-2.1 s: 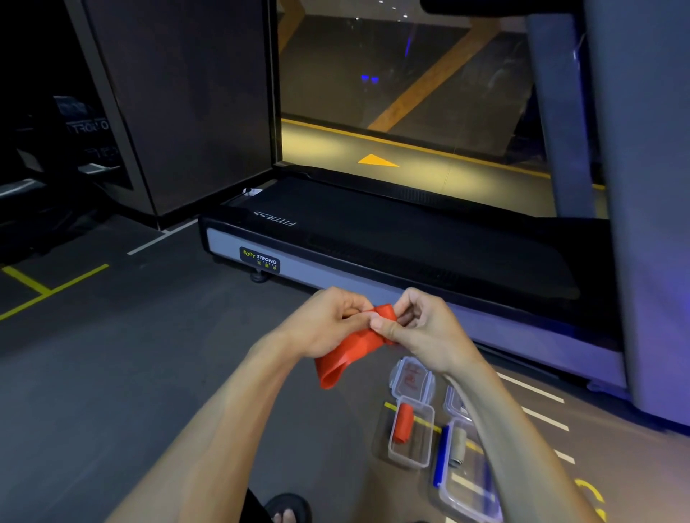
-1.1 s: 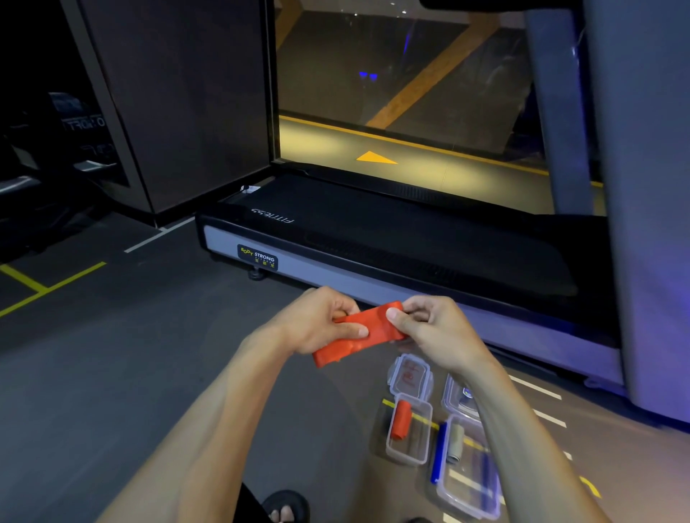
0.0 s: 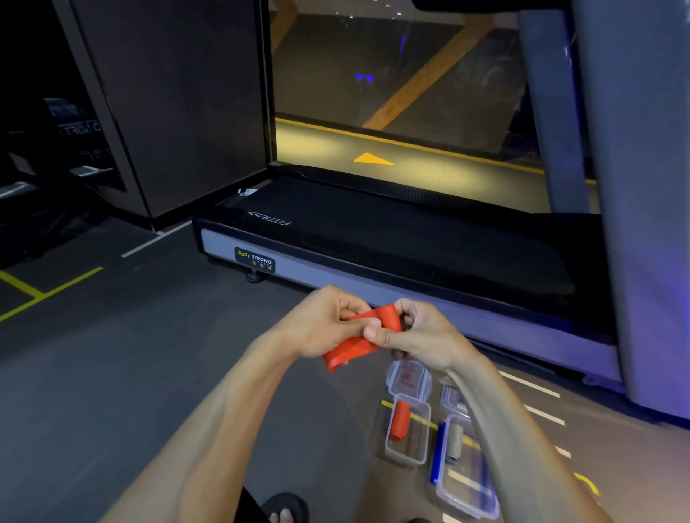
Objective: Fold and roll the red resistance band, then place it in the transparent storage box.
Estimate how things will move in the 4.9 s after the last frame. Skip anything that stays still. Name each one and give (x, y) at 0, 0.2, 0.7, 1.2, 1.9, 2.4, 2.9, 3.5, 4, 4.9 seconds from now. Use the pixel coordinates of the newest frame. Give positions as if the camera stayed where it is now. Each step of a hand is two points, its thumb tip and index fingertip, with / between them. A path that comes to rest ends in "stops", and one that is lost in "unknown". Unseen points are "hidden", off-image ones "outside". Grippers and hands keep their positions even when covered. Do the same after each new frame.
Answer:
red resistance band: (359, 339) (359, 341) (358, 337) (358, 336) (359, 332) (368, 330) (364, 327) (374, 329) (369, 305) (387, 277)
left hand: (378, 321)/(373, 334) (380, 322)/(375, 335) (374, 319)/(366, 332) (374, 319)/(362, 332) (369, 316)/(355, 330) (371, 318)/(367, 332) (367, 311)/(360, 322) (381, 313)/(374, 330) (360, 306)/(370, 297) (386, 287)/(378, 273)
right hand: (360, 334)/(382, 324) (354, 339)/(376, 327) (377, 325)/(385, 326) (375, 321)/(390, 320) (372, 323)/(366, 321) (360, 336)/(392, 324) (374, 315)/(363, 316) (362, 341)/(379, 325) (381, 304)/(378, 309) (393, 278)/(391, 273)

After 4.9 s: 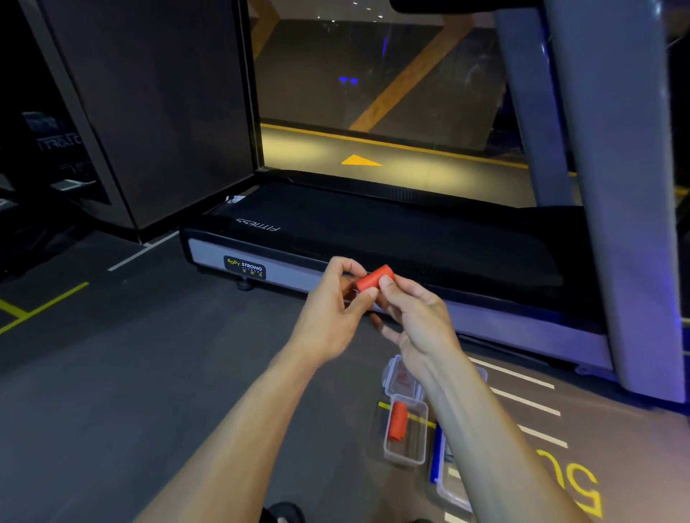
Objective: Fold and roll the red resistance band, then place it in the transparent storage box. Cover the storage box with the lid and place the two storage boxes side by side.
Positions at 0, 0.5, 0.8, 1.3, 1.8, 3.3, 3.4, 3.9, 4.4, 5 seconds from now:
red resistance band: (374, 279) (412, 285) (421, 351) hidden hidden (407, 432) stops
small clear lid with red writing: (402, 378) (402, 378) (402, 378) (402, 378) (402, 378) (406, 374) (407, 373) (409, 387) (403, 427) (401, 431)
left hand: (374, 289)/(365, 276) (421, 302)/(400, 286) (391, 379)/(386, 368) (390, 422)/(383, 414) (398, 426)/(397, 401) (391, 381)/(390, 384) (393, 380)/(392, 383) (387, 400)/(391, 404) (383, 440)/(380, 440) (380, 449)/(377, 452)
right hand: (380, 280)/(378, 275) (414, 278)/(414, 277) (417, 348)/(430, 341) (407, 415)/(412, 413) (415, 415)/(414, 412) (422, 398)/(415, 390) (423, 396)/(415, 389) (432, 392)/(426, 396) (427, 434)/(424, 436) (424, 435)/(423, 433)

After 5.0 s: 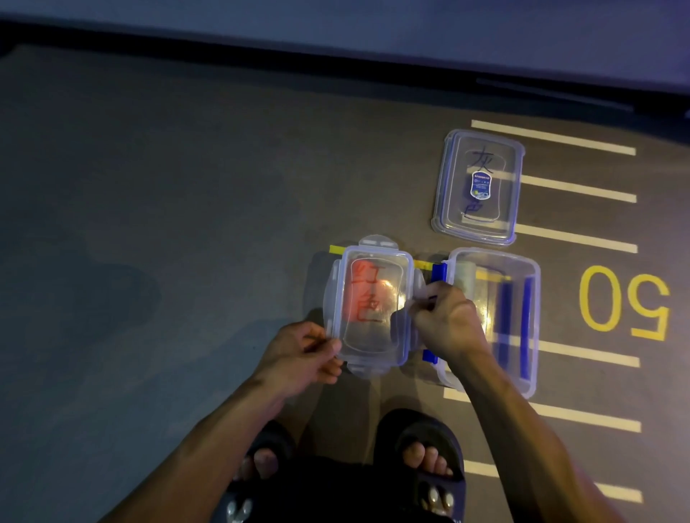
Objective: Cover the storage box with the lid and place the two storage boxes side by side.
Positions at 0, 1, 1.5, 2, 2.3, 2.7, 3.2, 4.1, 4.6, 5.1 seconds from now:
small transparent storage box: (372, 313) (373, 314) (372, 314) (371, 314) (372, 313) (374, 313) (374, 313) (369, 316) (342, 317) (344, 310)
small clear lid with red writing: (373, 305) (374, 306) (373, 306) (372, 307) (373, 305) (374, 306) (374, 308) (369, 310) (342, 309) (344, 306)
left hand: (336, 344)/(332, 348) (347, 303)/(360, 254) (348, 308)/(361, 242) (346, 309)/(340, 290) (344, 307)/(346, 281) (344, 310)/(348, 255) (343, 304)/(382, 257) (363, 367)/(345, 285) (385, 269)/(395, 251) (453, 225)/(441, 203)
right hand: (414, 303)/(413, 298) (410, 278)/(402, 253) (415, 280)/(404, 255) (417, 282)/(412, 258) (406, 281)/(408, 265) (418, 297)/(402, 297) (412, 294)/(402, 293) (408, 298)/(398, 300) (416, 269)/(408, 268) (511, 233)/(512, 227)

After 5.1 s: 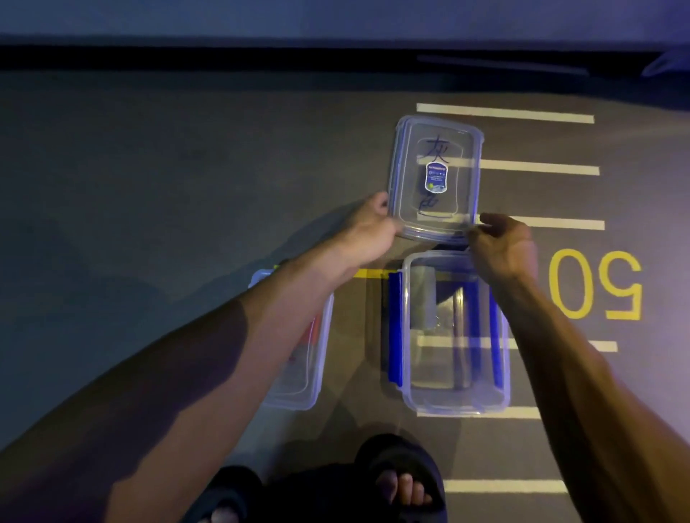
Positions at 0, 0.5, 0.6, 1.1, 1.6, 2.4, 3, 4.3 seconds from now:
red resistance band: (306, 359) (306, 359) (306, 359) (306, 359) (306, 359) (306, 359) (306, 359) (326, 214)
small transparent storage box: (293, 347) (293, 347) (293, 347) (293, 347) (293, 347) (293, 347) (293, 347) (319, 210)
small clear lid with red writing: (293, 342) (293, 342) (293, 342) (293, 342) (293, 342) (293, 342) (293, 342) (319, 203)
large clear storage box with blue latches: (452, 332) (452, 332) (452, 332) (452, 332) (454, 337) (457, 338) (451, 334) (416, 201)
large clear lid with blue label: (436, 178) (457, 227) (462, 274) (460, 336) (457, 330) (458, 331) (452, 327) (418, 191)
left hand: (403, 229)/(391, 203) (400, 274)/(399, 255) (403, 320)/(401, 305) (422, 355)/(400, 360) (420, 338)/(395, 321) (428, 339)/(405, 328) (238, 324)/(242, 314) (301, 262)/(300, 207)
right hand: (469, 228)/(470, 220) (496, 288)/(508, 269) (512, 305)/(508, 300) (512, 348)/(505, 349) (498, 333)/(502, 328) (498, 326)/(506, 334) (500, 334)/(505, 335) (410, 266)/(451, 194)

